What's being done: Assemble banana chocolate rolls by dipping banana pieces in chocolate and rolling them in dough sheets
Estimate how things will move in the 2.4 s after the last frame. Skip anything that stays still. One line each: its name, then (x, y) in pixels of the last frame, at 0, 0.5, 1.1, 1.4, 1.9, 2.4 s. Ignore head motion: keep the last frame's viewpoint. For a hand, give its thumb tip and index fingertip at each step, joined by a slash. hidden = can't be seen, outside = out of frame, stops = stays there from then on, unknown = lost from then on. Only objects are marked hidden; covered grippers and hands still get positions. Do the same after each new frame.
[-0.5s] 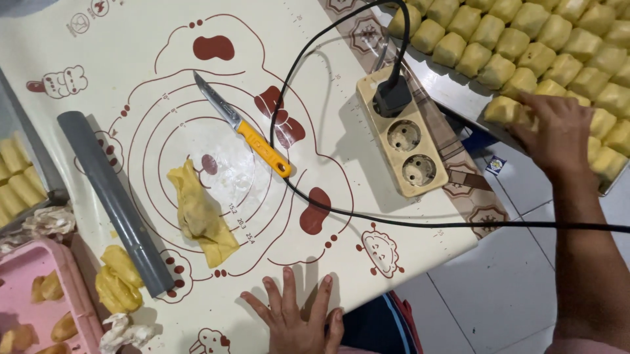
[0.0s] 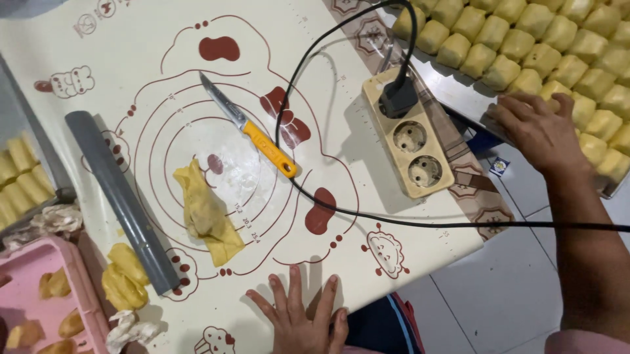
left hand: (345, 311)/(335, 276) (343, 310)/(337, 278) (190, 284)/(178, 269) (190, 263)/(173, 240) (192, 253)/(177, 226) (131, 208)/(113, 218)

